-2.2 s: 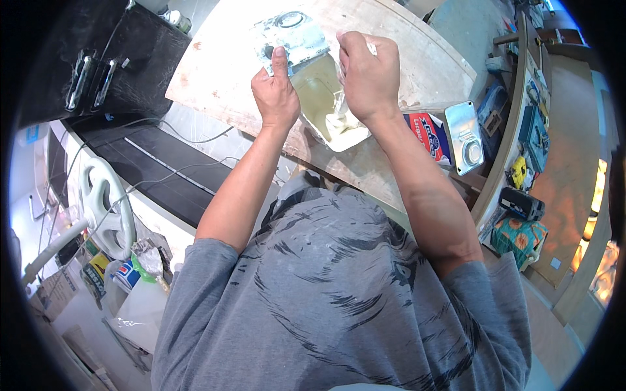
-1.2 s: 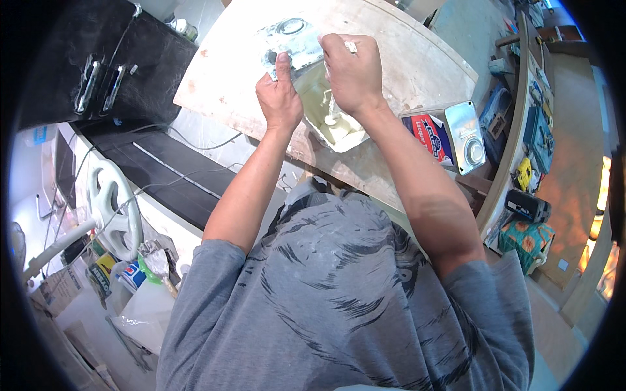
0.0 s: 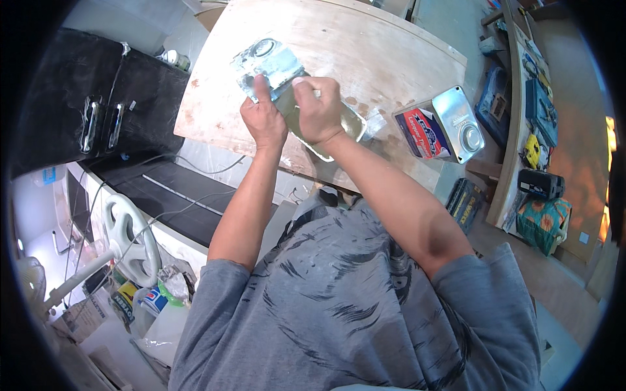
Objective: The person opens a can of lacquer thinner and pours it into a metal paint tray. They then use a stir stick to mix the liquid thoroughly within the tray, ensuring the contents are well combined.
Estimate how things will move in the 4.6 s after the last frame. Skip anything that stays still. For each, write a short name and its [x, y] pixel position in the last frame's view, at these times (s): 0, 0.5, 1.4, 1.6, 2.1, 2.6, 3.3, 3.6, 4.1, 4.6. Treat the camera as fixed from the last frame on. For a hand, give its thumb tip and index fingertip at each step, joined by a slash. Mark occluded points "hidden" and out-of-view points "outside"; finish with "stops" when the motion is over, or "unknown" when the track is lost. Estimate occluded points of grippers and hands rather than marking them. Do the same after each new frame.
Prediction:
cut-open metal can with bent-back lid: [291, 106] [292, 104] [291, 106] [291, 105] [299, 104] [297, 105] [303, 103] [294, 108] [300, 105] [293, 108]
paint-coated stir stick: [317, 94] [323, 84] [317, 85] [321, 65] [323, 120] [315, 91] [319, 113] [309, 74] [315, 120] [310, 98]
right hand: [296, 79]/[298, 97] [299, 71]/[297, 88] [292, 78]/[300, 93] [293, 56]/[298, 81] [308, 87]/[313, 102] [286, 83]/[300, 102] [302, 62]/[312, 85] [283, 67]/[291, 85] [296, 70]/[307, 90] [285, 90]/[299, 101]

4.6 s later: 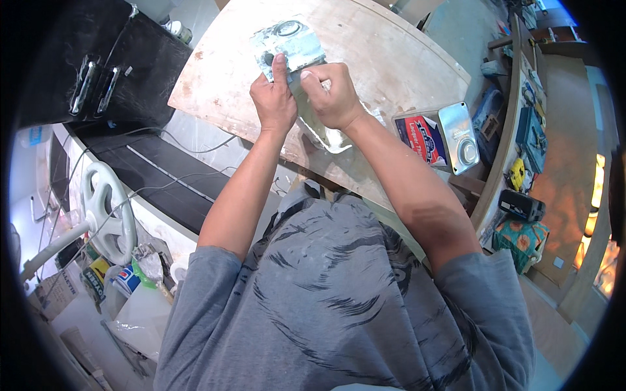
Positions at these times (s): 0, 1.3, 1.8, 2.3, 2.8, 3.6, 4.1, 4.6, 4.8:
paint-coated stir stick: [326, 86] [331, 112] [332, 91] [323, 77] [326, 77] [341, 84] [317, 92] [313, 114] [328, 108]
right hand: [303, 74]/[313, 88] [320, 60]/[329, 86] [310, 76]/[316, 98] [305, 66]/[308, 81] [305, 69]/[314, 89] [319, 70]/[320, 88] [321, 50]/[318, 70] [295, 62]/[300, 83] [305, 39]/[306, 64]

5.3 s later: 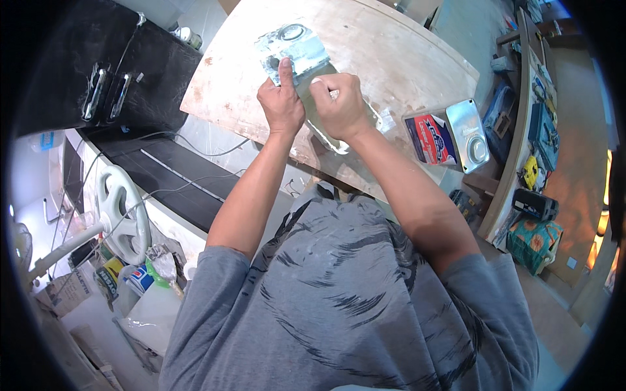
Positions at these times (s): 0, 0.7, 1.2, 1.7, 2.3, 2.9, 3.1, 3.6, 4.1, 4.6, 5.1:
cut-open metal can with bent-back lid: [308, 95] [313, 95] [315, 95] [310, 101] [301, 95] [299, 94] [302, 95] [319, 100] [322, 93] [318, 110] [320, 105]
paint-coated stir stick: [334, 94] [325, 87] [327, 93] [324, 114] [334, 78] [330, 80] [335, 87] [324, 99] [347, 92] [319, 86] [318, 74]
right hand: [313, 83]/[319, 98] [327, 58]/[327, 78] [320, 48]/[327, 71] [309, 68]/[315, 89] [318, 61]/[316, 79] [311, 72]/[318, 90] [316, 81]/[326, 99] [303, 60]/[312, 77] [327, 81]/[332, 97] [296, 81]/[299, 90] [292, 74]/[293, 85]

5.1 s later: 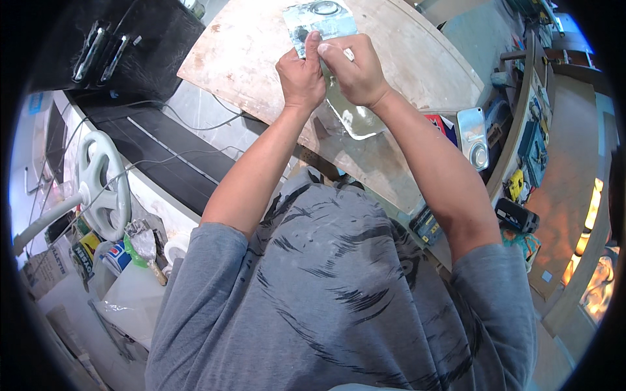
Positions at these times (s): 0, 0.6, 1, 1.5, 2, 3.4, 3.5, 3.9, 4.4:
cut-open metal can with bent-back lid: [335, 88] [336, 81] [341, 75] [320, 79] [329, 123] [358, 134] [359, 136] [344, 122] [344, 122]
paint-coated stir stick: [347, 55] [361, 74] [358, 98] [359, 76] [394, 107] [392, 138] [392, 138] [403, 131] [410, 154]
left hand: [316, 34]/[325, 50] [316, 32]/[321, 52] [317, 32]/[322, 49] [309, 33]/[318, 46] [298, 103]/[315, 107] [319, 115]/[321, 78] [320, 116]/[323, 78] [386, 174]/[397, 135] [449, 210]/[457, 176]
right hand: [321, 49]/[317, 61] [343, 60]/[346, 75] [366, 46]/[362, 65] [341, 58]/[343, 74] [404, 83]/[403, 109] [414, 144]/[425, 145] [410, 140]/[421, 142] [412, 140]/[413, 143] [487, 214]/[484, 191]

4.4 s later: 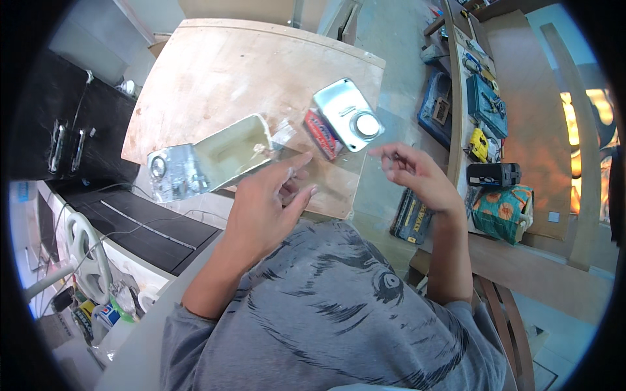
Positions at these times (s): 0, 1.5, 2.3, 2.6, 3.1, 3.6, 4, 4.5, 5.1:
paint-coated stir stick: [260, 151] [260, 151] [260, 151] [260, 151] [260, 151] [260, 151] [260, 151] [260, 151] [248, 144]
red and blue lacquer thinner can: [340, 120] [442, 109] [425, 152] hidden hidden hidden hidden hidden hidden
left hand: [310, 190]/[304, 153] [444, 126]/[446, 119] [432, 162]/[433, 162] [432, 162]/[433, 161] [404, 189]/[399, 191] [428, 156]/[441, 150] [421, 256]/[423, 256] [250, 258]/[245, 249] [188, 137]/[170, 135]
right hand: [390, 177]/[374, 155] [436, 184]/[432, 182] [428, 197]/[428, 200] [430, 196]/[430, 199] [429, 193]/[428, 194] [436, 174]/[429, 158] [399, 215]/[385, 222] [366, 187]/[353, 184] [246, 149]/[242, 142]

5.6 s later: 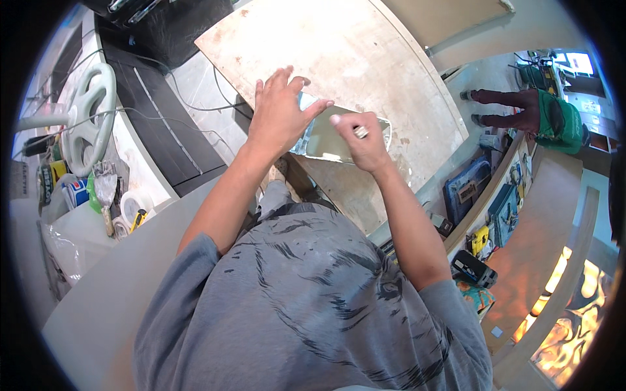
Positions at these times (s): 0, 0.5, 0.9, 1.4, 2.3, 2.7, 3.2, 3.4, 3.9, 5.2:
paint-coated stir stick: [359, 132] [365, 111] [361, 124] [365, 130] [347, 131] [341, 131] [333, 148] [355, 146] [340, 140] [340, 143]
left hand: [321, 96]/[301, 82] [323, 98]/[306, 84] [324, 97]/[299, 78] [342, 309]/[365, 290] outside/[337, 382] [321, 92]/[312, 79] [318, 96]/[312, 92] [318, 96]/[314, 92] [318, 96]/[312, 97] [315, 96]/[311, 97]
right hand: [334, 118]/[349, 138] [339, 96]/[336, 116] [336, 117]/[342, 131] [345, 116]/[358, 134] [336, 124]/[338, 132] [369, 103]/[360, 133] [326, 113]/[337, 140] [367, 112]/[373, 141] [337, 113]/[344, 134] [337, 112]/[346, 136]

